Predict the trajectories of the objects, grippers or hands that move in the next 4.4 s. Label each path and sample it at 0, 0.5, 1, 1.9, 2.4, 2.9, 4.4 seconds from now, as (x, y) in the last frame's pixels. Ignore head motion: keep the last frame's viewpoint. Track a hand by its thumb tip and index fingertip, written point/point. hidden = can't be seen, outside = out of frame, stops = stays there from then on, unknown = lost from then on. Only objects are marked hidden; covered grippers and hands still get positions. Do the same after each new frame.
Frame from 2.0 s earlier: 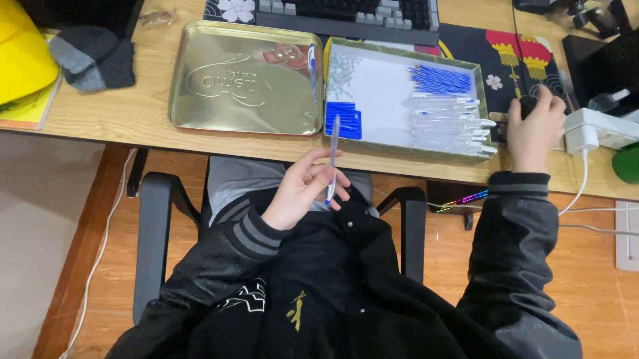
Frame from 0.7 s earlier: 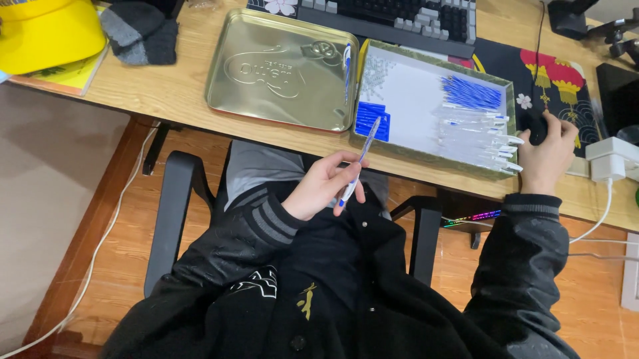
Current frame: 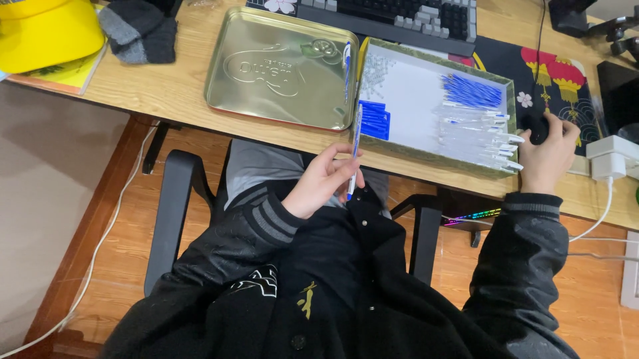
clear pen with white clip and blue button: (354, 153) (359, 150) (405, 203) (363, 223) (461, 182) (420, 198) (409, 149)
clear pen with white clip and blue button: (346, 70) (346, 70) (346, 70) (331, 80) (341, 105) (340, 135) (253, 85)
left hand: (358, 162)/(361, 157) (361, 167)/(366, 152) (381, 178)/(387, 175) (313, 72)/(316, 70) (357, 126)/(361, 111) (368, 143)/(378, 132) (263, 87)/(267, 77)
right hand: (530, 131)/(546, 115) (577, 124)/(596, 113) (417, 185)/(401, 196) (360, 208)/(374, 164) (421, 170)/(412, 152) (384, 159)/(384, 151) (389, 132)/(390, 129)

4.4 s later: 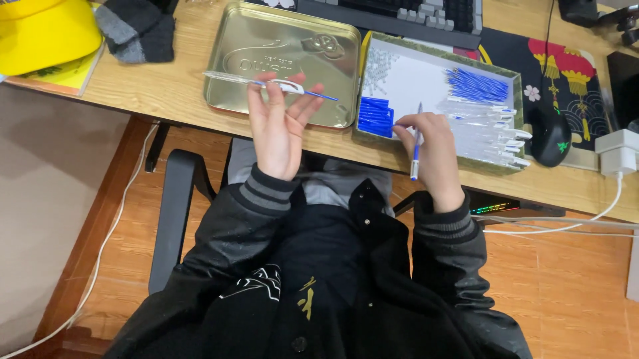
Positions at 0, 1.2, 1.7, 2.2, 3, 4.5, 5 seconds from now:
clear pen with white clip and blue button: (416, 145) (520, 109) (458, 95) (440, 92) (514, 69) (336, 102) (331, 101)
clear pen with white clip and blue button: (258, 83) (391, 23) (418, 35) hidden hidden hidden hidden
left hand: (268, 85)/(272, 74) (397, 30)/(400, 25) (416, 45)/(415, 44) (366, 15)/(361, 19) (422, 81)/(423, 54) (334, 116)/(343, 103) (331, 101)/(325, 87)
right hand: (396, 127)/(397, 125) (512, 98)/(509, 97) (455, 78)/(452, 83) (449, 84)/(448, 83) (467, 37)/(478, 43) (480, 86)/(493, 95) (492, 63)/(493, 64)

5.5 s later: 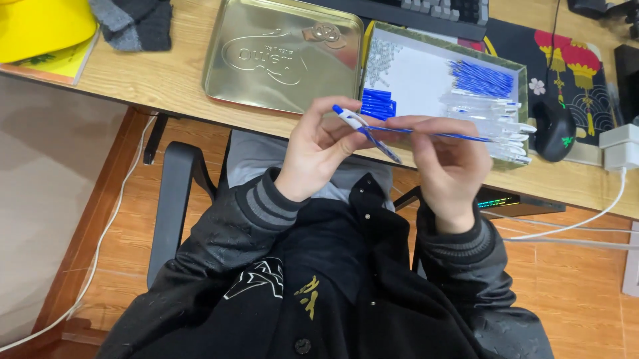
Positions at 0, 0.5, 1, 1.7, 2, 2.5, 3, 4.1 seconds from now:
clear pen with white clip and blue button: (366, 134) (358, 125) (318, 115) (366, 144) (371, 135) (379, 122) (387, 110) (458, 87)
thin blue ink refill: (429, 133) (417, 146) (450, 71) hidden hidden hidden hidden hidden
blue pen push button: hidden hidden hidden (378, 136) (401, 105) hidden hidden hidden
left hand: (363, 138)/(357, 109) (358, 131)/(354, 107) (324, 106)/(324, 78) (373, 144)/(381, 136) (361, 133)/(376, 143) (337, 117)/(348, 118) (340, 118)/(349, 106) (355, 134)/(362, 128)
right hand: (416, 133)/(416, 130) (382, 133)/(385, 131) (454, 86)/(454, 77) (377, 136)/(372, 135) (413, 92)/(405, 93) (369, 93)/(368, 91) (373, 125)/(369, 115) (420, 86)/(400, 78)

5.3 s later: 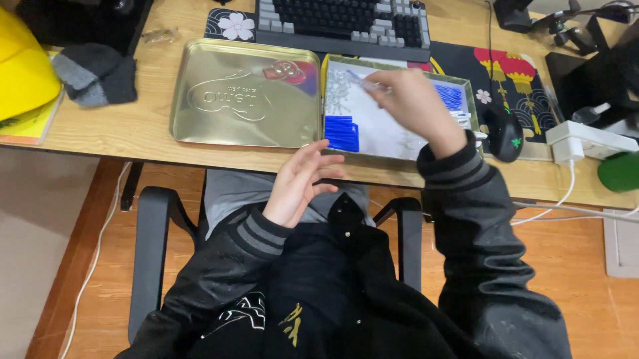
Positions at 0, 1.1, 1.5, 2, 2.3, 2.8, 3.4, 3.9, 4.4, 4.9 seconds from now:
left hand: (317, 155)/(327, 142) (354, 186)/(366, 167) (354, 182)/(368, 160) (243, 223)/(220, 135) (246, 201)/(236, 144) (281, 155)/(286, 148) (287, 160)/(294, 157) (288, 160)/(295, 156) (306, 169)/(313, 167) (348, 192)/(353, 169)
right hand: (370, 95)/(360, 83) (395, 183)/(376, 145) (415, 219)/(402, 138) (530, 212)/(543, 140) (481, 198)/(491, 138) (331, 214)/(318, 209) (439, 112)/(434, 110) (451, 115)/(445, 117) (453, 110)/(445, 113) (349, 171)/(339, 166)

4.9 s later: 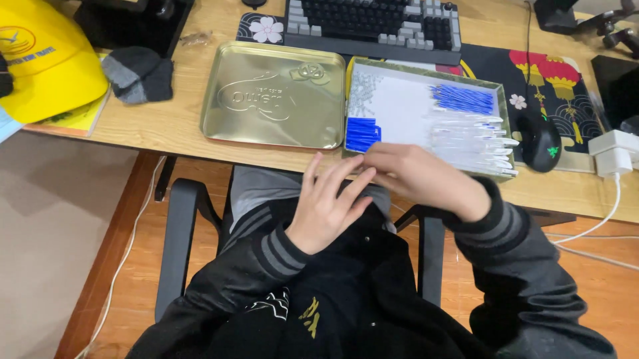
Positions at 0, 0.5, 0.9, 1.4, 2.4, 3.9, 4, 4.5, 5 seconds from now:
clear pen barrel with white clip: hidden (322, 150) (329, 159) (323, 163) (323, 165) (328, 168) (329, 167) (330, 166) (324, 166)
small metal spring: hidden hidden hidden (377, 126) (342, 156) hidden hidden hidden hidden
left hand: (363, 190)/(369, 167) (318, 162)/(325, 140) (328, 166)/(334, 146) (329, 167)/(327, 152) (333, 170)/(326, 158) (333, 172)/(333, 159) (333, 172)/(333, 160) (335, 172)/(336, 160) (332, 168)/(331, 162)
right hand: (366, 169)/(356, 164) (379, 105)/(383, 115) (377, 108)/(376, 111) (372, 122)/(375, 116) (347, 154)/(344, 149) (416, 104)/(419, 104) (449, 92)/(461, 102) (465, 98)/(468, 99) (443, 84)/(445, 66)

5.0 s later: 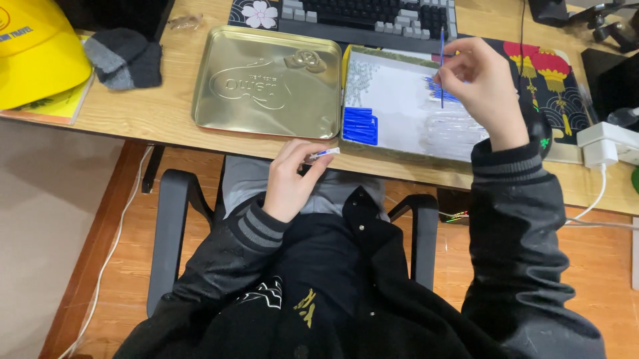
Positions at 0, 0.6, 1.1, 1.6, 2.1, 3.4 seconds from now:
thin blue ink refill: (442, 68) (405, 110) (357, 133) hidden hidden hidden
blue pen push button: hidden hidden hidden hidden (375, 110) (348, 138)
right hand: (441, 72)/(444, 54) (390, 117)/(380, 113) (343, 138)/(340, 127) (361, 115)/(358, 110) (372, 110)/(376, 104) (341, 137)/(339, 134)

